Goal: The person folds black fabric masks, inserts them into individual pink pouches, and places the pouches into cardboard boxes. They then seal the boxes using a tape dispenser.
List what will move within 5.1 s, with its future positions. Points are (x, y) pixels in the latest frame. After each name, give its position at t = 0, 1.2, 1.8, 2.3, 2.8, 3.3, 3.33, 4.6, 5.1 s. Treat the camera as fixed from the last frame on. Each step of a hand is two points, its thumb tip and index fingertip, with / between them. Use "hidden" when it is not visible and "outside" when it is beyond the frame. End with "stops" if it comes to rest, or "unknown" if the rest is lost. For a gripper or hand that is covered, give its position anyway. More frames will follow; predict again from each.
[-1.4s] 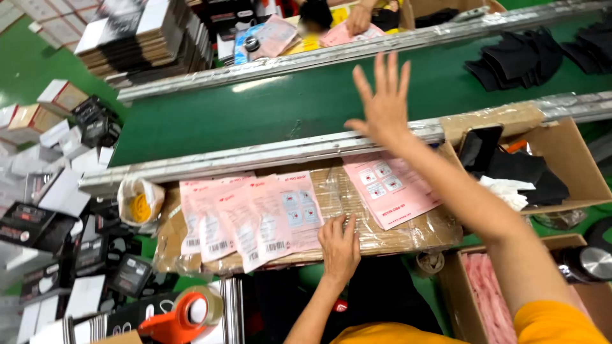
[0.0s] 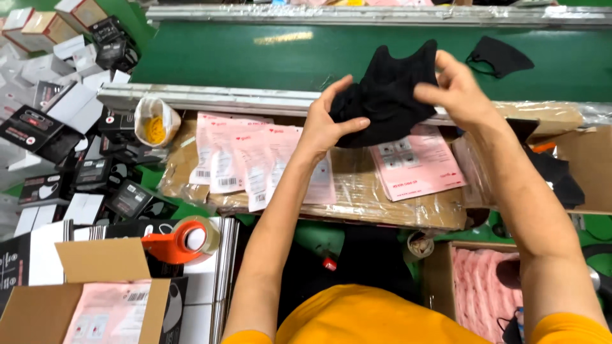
stack of black masks: (387, 96) (347, 123) (329, 136) (335, 141) (347, 152) (343, 156) (342, 159) (492, 171) (368, 133)
single black mask: (500, 56) (500, 56) (374, 38) (367, 56) hidden hidden hidden hidden hidden
left hand: (369, 125)/(357, 83) (335, 142)/(333, 124) (322, 150)/(316, 133) (328, 152)/(322, 135) (340, 161)/(335, 140) (348, 178)/(308, 125) (349, 178)/(308, 126) (334, 155)/(338, 135) (332, 150)/(354, 131)
right hand: (412, 99)/(409, 63) (426, 67)/(429, 40) (387, 52)/(389, 50) (389, 37)/(395, 37) (394, 117)/(346, 94) (354, 167)/(356, 149) (352, 165)/(353, 149) (405, 123)/(407, 106) (384, 124)/(386, 113)

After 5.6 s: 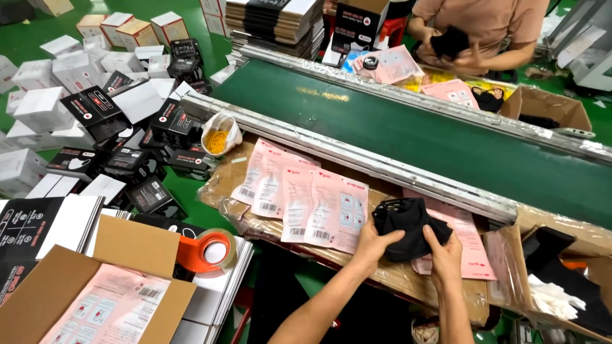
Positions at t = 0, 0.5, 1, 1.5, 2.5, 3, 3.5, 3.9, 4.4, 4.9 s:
stack of black masks: (409, 228) (403, 228) (397, 239) (437, 274) (491, 319) outside outside outside (516, 299) (509, 278)
pink mask pouch: (466, 241) (466, 241) (466, 241) (466, 241) (466, 241) (466, 241) (463, 250) (457, 248) (502, 268) (482, 261)
left hand: (403, 234)/(395, 216) (402, 234)/(396, 219) (391, 245)/(395, 228) (422, 275)/(431, 268) (472, 309)/(470, 301) (484, 273)/(490, 264) (461, 279)/(458, 273) (450, 269)/(452, 269) (473, 270)/(478, 267) (452, 254)/(460, 248)
right hand: (426, 228)/(429, 221) (419, 232)/(438, 211) (385, 248)/(402, 204) (428, 278)/(472, 232) (462, 328)/(501, 284) outside outside outside/(537, 342) (495, 295)/(525, 295) (488, 284)/(512, 273)

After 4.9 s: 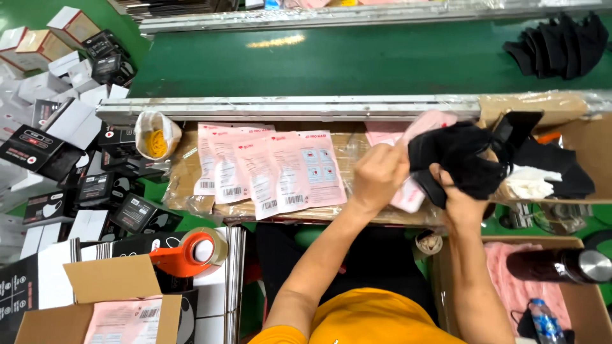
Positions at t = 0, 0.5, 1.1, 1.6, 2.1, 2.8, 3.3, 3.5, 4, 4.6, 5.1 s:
stack of black masks: (457, 161) (418, 183) hidden hidden hidden hidden hidden hidden hidden hidden hidden
stack of black masks: (555, 48) (555, 48) (555, 48) (555, 48) (555, 48) (555, 48) (555, 48) (452, 54) (384, 139) (395, 167) (370, 164)
single black mask: hidden hidden hidden hidden hidden hidden hidden hidden (381, 91) (381, 91) (371, 71)
pink mask pouch: (416, 158) (366, 169) (369, 194) (368, 196) (369, 200) (329, 181) (314, 155) (306, 153) (306, 162) stops
left hand: (399, 158)/(402, 150) (396, 188)/(395, 144) (380, 199)/(379, 181) (376, 187)/(376, 177) (380, 191)/(377, 185) (316, 155)/(281, 140) (329, 179)/(322, 162) (319, 172)/(314, 157) (382, 164)/(356, 89) (393, 185)/(385, 131) (368, 173)/(364, 155)
right hand: (439, 173)/(460, 154) (424, 196)/(415, 177) (399, 199)/(386, 195) (387, 192)/(390, 179) (389, 188)/(399, 186) (336, 196)/(368, 163) (367, 72)/(424, 14) (401, 66)/(432, 31) (405, 148)/(391, 128) (402, 198)/(407, 152) (366, 86)/(377, 77)

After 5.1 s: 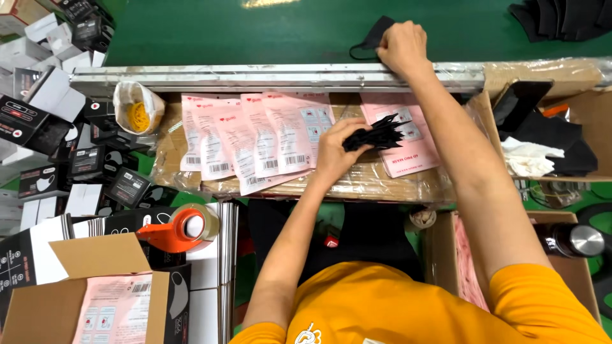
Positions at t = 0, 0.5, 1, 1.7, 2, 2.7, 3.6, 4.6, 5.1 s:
stack of black masks: (375, 135) (393, 130) (423, 134) (423, 162) (465, 150) (501, 169) (474, 142) (426, 158) hidden
single black mask: (378, 34) (384, 102) hidden hidden hidden hidden hidden hidden hidden
pink mask pouch: (406, 139) (406, 139) (406, 139) (406, 139) (406, 139) (413, 131) (400, 131) (367, 203) (325, 206)
left hand: (371, 146)/(368, 127) (386, 148)/(386, 124) (413, 151)/(412, 128) (416, 170)/(431, 149) (429, 141)/(434, 124) (439, 152)/(432, 146) (425, 134)/(423, 134) (410, 173)/(410, 118) (375, 155)/(367, 137)
right hand: (371, 53)/(383, 43) (408, 95)/(401, 96) (415, 166)/(437, 101) (413, 178)/(439, 114) (455, 161)/(461, 147) (486, 183)/(507, 157) (465, 151)/(474, 135) (441, 167)/(433, 153) (403, 147)/(394, 140)

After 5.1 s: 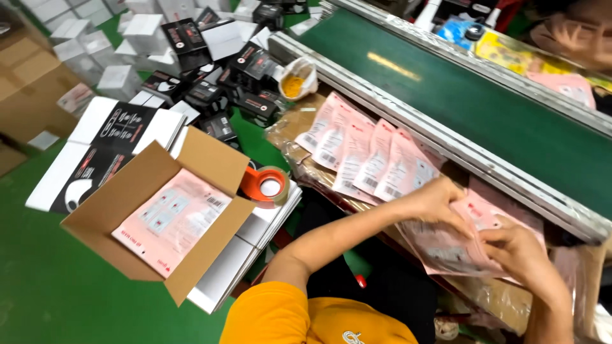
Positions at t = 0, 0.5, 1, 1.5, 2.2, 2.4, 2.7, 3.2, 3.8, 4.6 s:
pink mask pouch: (409, 170) (409, 170) (409, 170) (409, 170) (445, 188) (427, 192) (375, 170) hidden hidden hidden
pink mask pouch: (457, 237) (458, 226) (437, 252) (459, 220) (452, 182) (431, 195) (384, 182) (213, 176) (185, 216) (167, 209)
pink mask pouch: (376, 158) (376, 158) (376, 158) (376, 154) (439, 196) (422, 185) (374, 162) hidden hidden hidden
pink mask pouch: (354, 161) (354, 161) (354, 161) (354, 161) (354, 161) (354, 161) (354, 161) (354, 161) (354, 161) (355, 124)
pink mask pouch: (334, 137) (334, 137) (334, 137) (334, 137) (334, 137) (334, 137) (334, 137) (334, 137) (334, 137) (341, 117)
left hand: (471, 233)/(468, 215) (473, 220)/(460, 215) (438, 217)/(445, 215) (390, 158)/(361, 141) (419, 215)/(407, 174) (413, 235)/(382, 164) (379, 207)/(354, 178) (196, 192)/(161, 161) (174, 226)/(150, 209) (352, 144)/(336, 126)
right hand: (487, 245)/(481, 234) (479, 222)/(483, 221) (481, 254)/(486, 253) (462, 227)/(474, 213) (439, 215)/(451, 182) (421, 221)/(442, 190) (374, 194)/(392, 158) (229, 200)/(227, 165) (401, 174)/(416, 158) (363, 147)/(388, 128)

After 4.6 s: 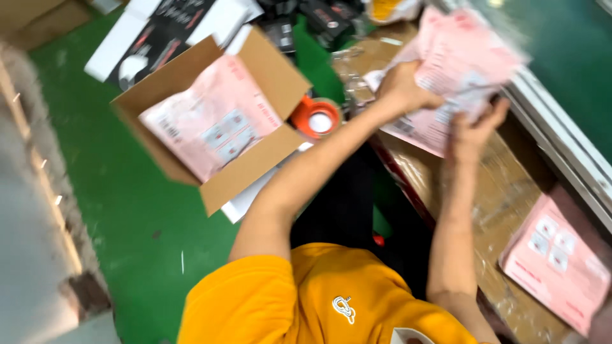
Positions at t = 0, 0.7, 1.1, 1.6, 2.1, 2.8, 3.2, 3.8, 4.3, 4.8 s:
pink mask pouch: (459, 81) (163, 142) (124, 127) (98, 103) (98, 103) (98, 103) (98, 103) hidden hidden hidden
pink mask pouch: (440, 62) (199, 173) (187, 178) hidden hidden hidden hidden hidden hidden hidden
black printed cardboard box: (212, 119) (212, 119) (212, 119) (208, 140) (203, 142) (191, 144) (197, 133) (202, 139) (207, 144) (230, 153)
orange tape dispenser: (317, 118) (317, 118) (317, 118) (317, 118) (317, 118) (317, 118) (317, 118) (317, 118) (293, 130) (275, 118)
left hand: (440, 104)/(429, 73) (207, 147)/(186, 121) (140, 182)/(109, 148) (233, 168)/(224, 130) (231, 169)/(233, 138) (239, 222)/(219, 168) (204, 154)/(176, 146) (184, 145)/(162, 138) (179, 143)/(162, 129) (223, 126)/(221, 105)
right hand: (452, 111)/(496, 94) (213, 151)/(188, 114) (206, 163)/(175, 140) (221, 146)/(199, 113) (233, 134)/(217, 114) (228, 151)/(193, 142) (205, 139)/(189, 126) (215, 154)/(194, 124) (284, 162)/(297, 138) (303, 134)/(298, 119)

